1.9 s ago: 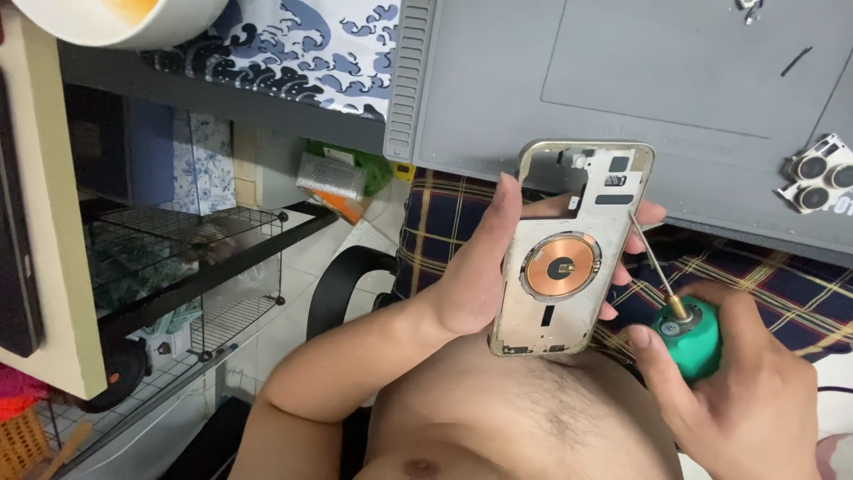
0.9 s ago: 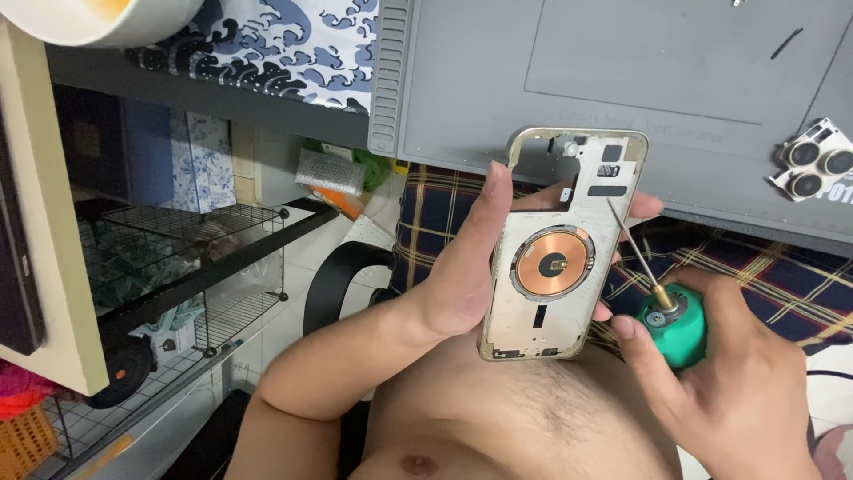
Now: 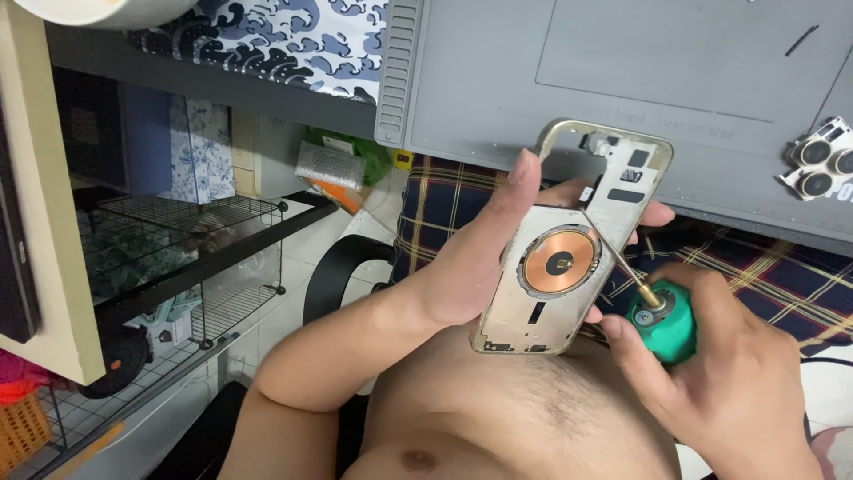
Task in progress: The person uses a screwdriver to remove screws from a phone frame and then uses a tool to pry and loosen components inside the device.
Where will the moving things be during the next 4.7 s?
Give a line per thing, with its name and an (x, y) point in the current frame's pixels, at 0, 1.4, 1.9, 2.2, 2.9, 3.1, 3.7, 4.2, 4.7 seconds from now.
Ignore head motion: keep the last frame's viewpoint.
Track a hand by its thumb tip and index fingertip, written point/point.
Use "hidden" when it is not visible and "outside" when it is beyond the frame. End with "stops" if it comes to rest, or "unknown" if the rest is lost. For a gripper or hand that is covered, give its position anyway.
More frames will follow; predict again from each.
silver phone frame with copper coil: (568, 241) (562, 245) (554, 234) (549, 228) (545, 224) (544, 221) (539, 225) (531, 220) (524, 217)
green rotary tool with thin metal shaft: (661, 317) (666, 321) (670, 324) (673, 326) (667, 337) (664, 338) (658, 346) (646, 357) (651, 356)
left hand: (530, 154)/(658, 208) (528, 152)/(648, 204) (514, 144)/(641, 187) (504, 137)/(633, 181) (499, 128)/(628, 179) (496, 128)/(625, 175) (491, 128)/(619, 190) (480, 128)/(605, 168) (468, 124)/(602, 163)
right hand: (613, 328)/(666, 279) (620, 329)/(673, 283) (623, 328)/(673, 286) (627, 331)/(678, 289) (623, 346)/(669, 301) (619, 350)/(668, 299) (613, 360)/(657, 312) (604, 373)/(639, 320) (609, 372)/(648, 321)

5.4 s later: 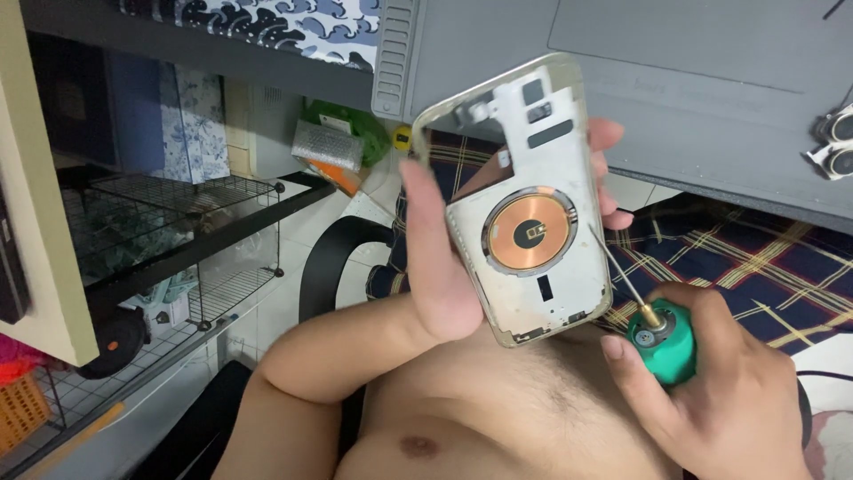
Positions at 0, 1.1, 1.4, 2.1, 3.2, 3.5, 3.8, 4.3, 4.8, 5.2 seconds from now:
silver phone frame with copper coil: (517, 204) (481, 189) (478, 189) (469, 193) (439, 190) (437, 191) (440, 191) (464, 194) (470, 193) (492, 192)
green rotary tool with thin metal shaft: (661, 337) (653, 350) (653, 348) (646, 350) (647, 349) (650, 351) (646, 349) (672, 346) (669, 350) (641, 352)
left hand: (403, 164)/(598, 136) (349, 176)/(554, 103) (342, 176)/(551, 106) (330, 188)/(537, 107) (301, 217)/(493, 103) (298, 225)/(487, 102) (301, 221)/(493, 104) (322, 204)/(516, 107) (330, 199)/(535, 103) (363, 172)/(552, 109)
right hand: (612, 346)/(662, 295) (609, 359)/(651, 317) (610, 357)/(657, 309) (603, 359)/(649, 311) (602, 357)/(647, 311) (605, 354)/(650, 311) (602, 353)/(645, 311) (620, 343)/(667, 310) (619, 349)/(662, 312) (598, 361)/(639, 315)

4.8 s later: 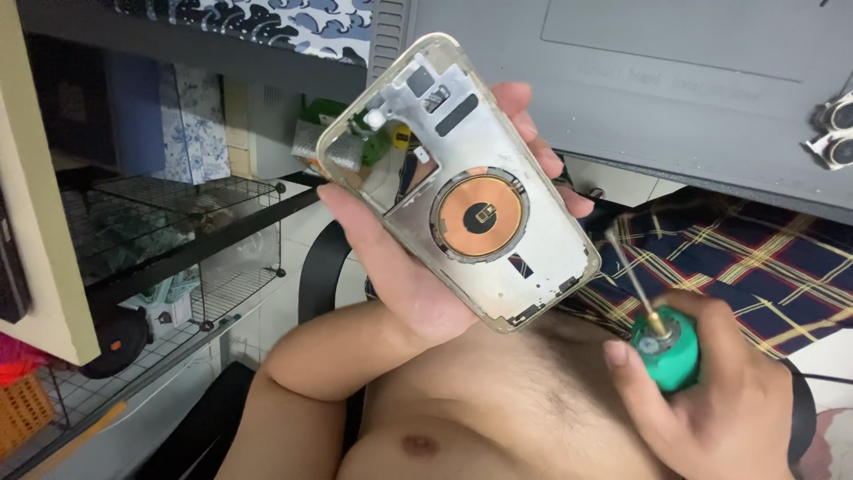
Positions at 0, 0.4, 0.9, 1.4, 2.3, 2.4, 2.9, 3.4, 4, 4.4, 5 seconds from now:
silver phone frame with copper coil: (458, 185) (481, 184) (457, 175) (447, 167) (485, 177) (486, 178) (548, 216) (556, 224) stops
green rotary tool with thin metal shaft: (664, 344) (636, 347) (651, 343) (647, 344) (642, 347) (643, 348) (685, 338) (681, 331) (687, 334) (678, 339) (677, 337)
left hand: (319, 192)/(522, 95) (352, 165)/(541, 101) (319, 171)/(522, 82) (305, 168)/(506, 73) (366, 135)/(564, 99) (367, 136)/(561, 102) (468, 125)/(637, 163) (506, 126)/(650, 175) (520, 129)/(657, 185) (512, 121)/(649, 173) (517, 125)/(649, 176)
right hand: (613, 344)/(657, 307) (592, 356)/(634, 310) (605, 348)/(650, 304) (604, 349)/(646, 308) (596, 358)/(642, 313) (599, 355)/(645, 308) (632, 345)/(688, 294) (629, 336)/(686, 288) (635, 340)/(691, 291) (630, 345)/(685, 302) (629, 344)/(681, 300)

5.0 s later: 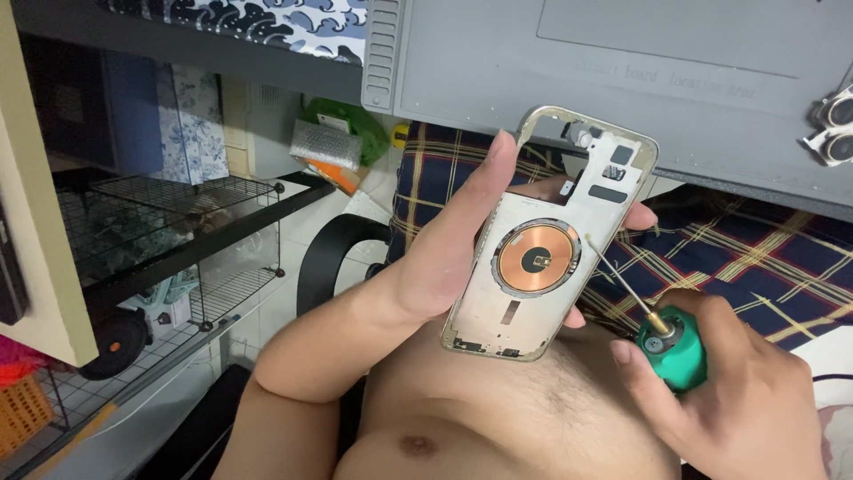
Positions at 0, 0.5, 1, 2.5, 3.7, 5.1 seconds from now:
left hand: (507, 138)/(639, 187) (514, 137)/(645, 205) (507, 131)/(640, 199) (506, 133)/(630, 200) (502, 134)/(627, 195) (505, 133)/(636, 205)
right hand: (623, 350)/(674, 306) (620, 350)/(670, 303) (621, 356)/(665, 311) (620, 364)/(666, 318) (617, 364)/(656, 320) (627, 369)/(665, 321)

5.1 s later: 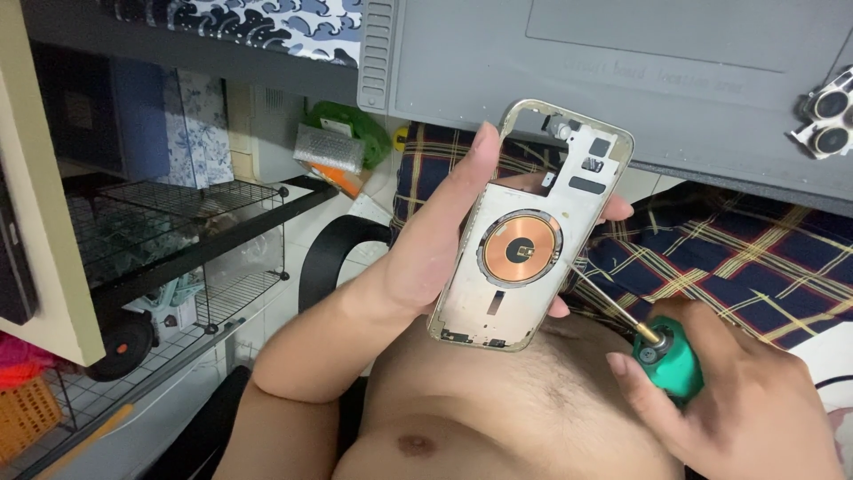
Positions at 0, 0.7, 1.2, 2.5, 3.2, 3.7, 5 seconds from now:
silver phone frame with copper coil: (529, 228) (534, 231) (535, 232) (548, 237) (550, 240) (547, 239) (563, 243)
green rotary tool with thin metal shaft: (665, 355) (665, 352) (664, 354) (673, 349) (676, 347) (673, 349) (706, 337)
left hand: (494, 131)/(624, 200) (500, 134)/(623, 191) (501, 135)/(624, 195) (515, 143)/(637, 212) (518, 143)/(639, 204) (518, 143)/(639, 209) (535, 142)/(656, 192)
right hand: (623, 365)/(661, 317) (624, 363)/(663, 316) (624, 366)/(662, 318) (628, 359)/(672, 315) (627, 357)/(675, 315) (628, 357)/(673, 316) (654, 338)/(709, 298)

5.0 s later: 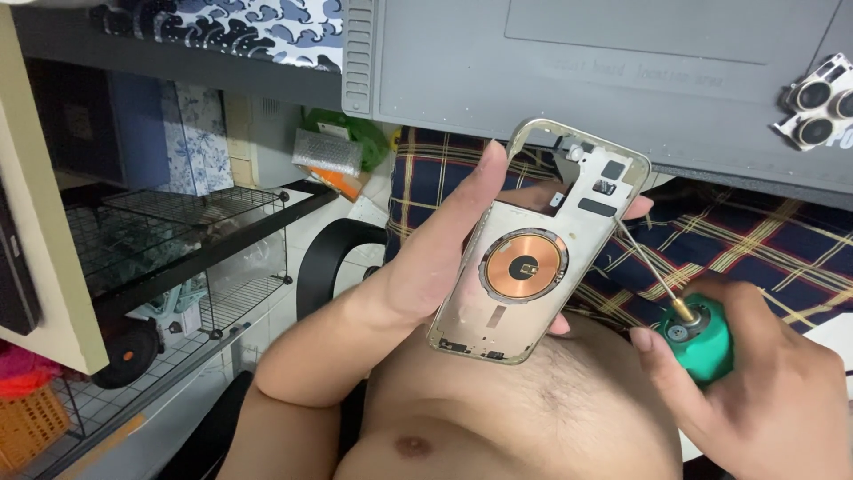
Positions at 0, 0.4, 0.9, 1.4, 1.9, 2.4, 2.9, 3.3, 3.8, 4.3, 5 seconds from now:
silver phone frame with copper coil: (537, 244) (534, 245) (533, 243) (502, 297) (461, 351) stops
green rotary tool with thin metal shaft: (694, 333) (694, 331) (691, 333) (763, 385) (714, 402) (696, 403) (690, 406) (702, 411) (695, 412) (681, 414) (657, 417)
left hand: (502, 144)/(631, 190) (501, 146)/(631, 193) (499, 143)/(632, 189) (500, 201)/(589, 293) (488, 281)/(525, 376) (487, 284)/(526, 375) (487, 285)/(529, 376) (487, 287)/(525, 377) (487, 287)/(520, 384) (490, 286)/(508, 393) (489, 288)/(495, 393)
right hand: (642, 335)/(697, 294) (641, 334)/(695, 291) (641, 338)/(694, 296) (694, 396)/(736, 338) (671, 419)/(694, 347) (657, 420)/(681, 358) (654, 421)/(674, 356) (663, 425)/(682, 358) (657, 425)/(670, 359) (646, 425)/(657, 368) (619, 437)/(634, 372)

